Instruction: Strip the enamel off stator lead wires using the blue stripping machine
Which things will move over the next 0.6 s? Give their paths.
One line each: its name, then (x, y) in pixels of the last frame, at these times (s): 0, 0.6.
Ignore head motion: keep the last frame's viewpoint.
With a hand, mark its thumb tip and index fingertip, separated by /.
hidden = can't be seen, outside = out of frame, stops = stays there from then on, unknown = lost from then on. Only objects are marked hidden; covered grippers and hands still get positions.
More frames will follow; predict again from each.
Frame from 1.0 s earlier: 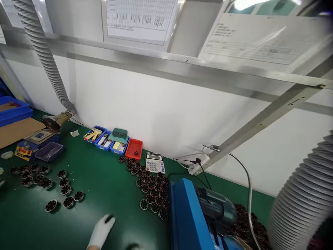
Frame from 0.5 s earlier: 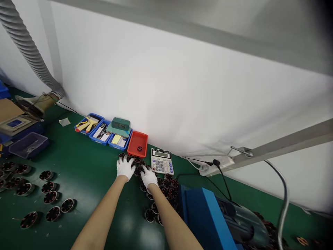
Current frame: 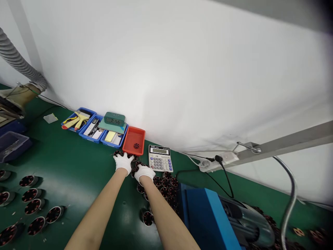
bunch of copper-wound stators: (133, 165) (133, 181)
left hand: (130, 165)/(129, 157) (128, 186)/(128, 178)
right hand: (137, 172)/(140, 168) (137, 183)/(139, 175)

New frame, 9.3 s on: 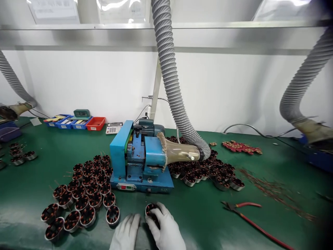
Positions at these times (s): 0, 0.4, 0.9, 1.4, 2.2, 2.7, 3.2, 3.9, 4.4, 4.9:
copper-wound stator: (152, 212) (149, 219) (149, 222) (158, 199) (157, 176) (156, 178) (157, 198) (147, 213) (155, 207) (156, 177)
right hand: (150, 219)/(147, 214) (154, 208)/(150, 204) (170, 190)/(167, 191) (165, 181)/(162, 179) (160, 173)/(154, 172) (159, 171)/(153, 169) (171, 189)/(163, 183) (177, 188)/(173, 186) (179, 179)/(175, 176) (158, 171)/(154, 170)

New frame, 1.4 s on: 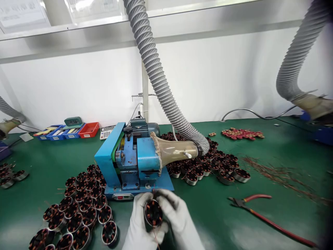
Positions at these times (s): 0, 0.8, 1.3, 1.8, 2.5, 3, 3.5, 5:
copper-wound stator: (153, 212) (152, 184) (151, 185) (153, 211) (141, 234) (149, 224) (151, 185) (158, 226)
left hand: (154, 220)/(150, 196) (154, 189)/(151, 177) (153, 186)/(149, 175) (164, 223)/(153, 195) (143, 218)/(142, 211) (156, 230)/(149, 205) (157, 188)/(151, 176) (165, 221)/(158, 206)
right hand: (158, 191)/(156, 188) (154, 180)/(149, 179) (153, 177)/(148, 176) (166, 199)/(158, 192) (169, 202)/(166, 198) (172, 189)/(169, 183) (152, 178)/(149, 176) (169, 187)/(167, 184)

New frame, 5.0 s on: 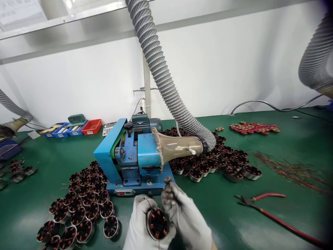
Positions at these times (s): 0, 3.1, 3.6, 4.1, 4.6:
copper-wound stator: (111, 227) (127, 234) (150, 241) (148, 218) (151, 185)
left hand: (165, 219)/(157, 204) outside/(127, 215) outside/(152, 220) (156, 223)/(145, 198) (155, 192)/(148, 175)

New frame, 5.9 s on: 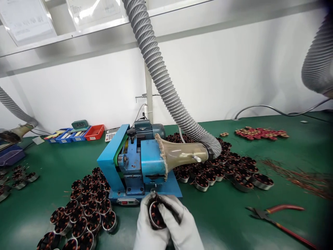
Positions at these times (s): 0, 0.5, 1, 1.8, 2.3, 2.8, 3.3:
copper-wound stator: (158, 214) (156, 222) (156, 190) (159, 230) outside (158, 239) (155, 190)
left hand: (164, 214)/(155, 194) (162, 225)/(152, 200) (161, 195)/(155, 180) (169, 241)/(158, 206) (169, 245)/(157, 220) (169, 245)/(161, 220) (162, 193)/(154, 180)
right hand: (159, 202)/(155, 196) (167, 196)/(165, 192) (157, 182)/(153, 180) (172, 217)/(167, 204) (181, 212)/(179, 209) (183, 194)/(180, 190) (157, 182)/(153, 179)

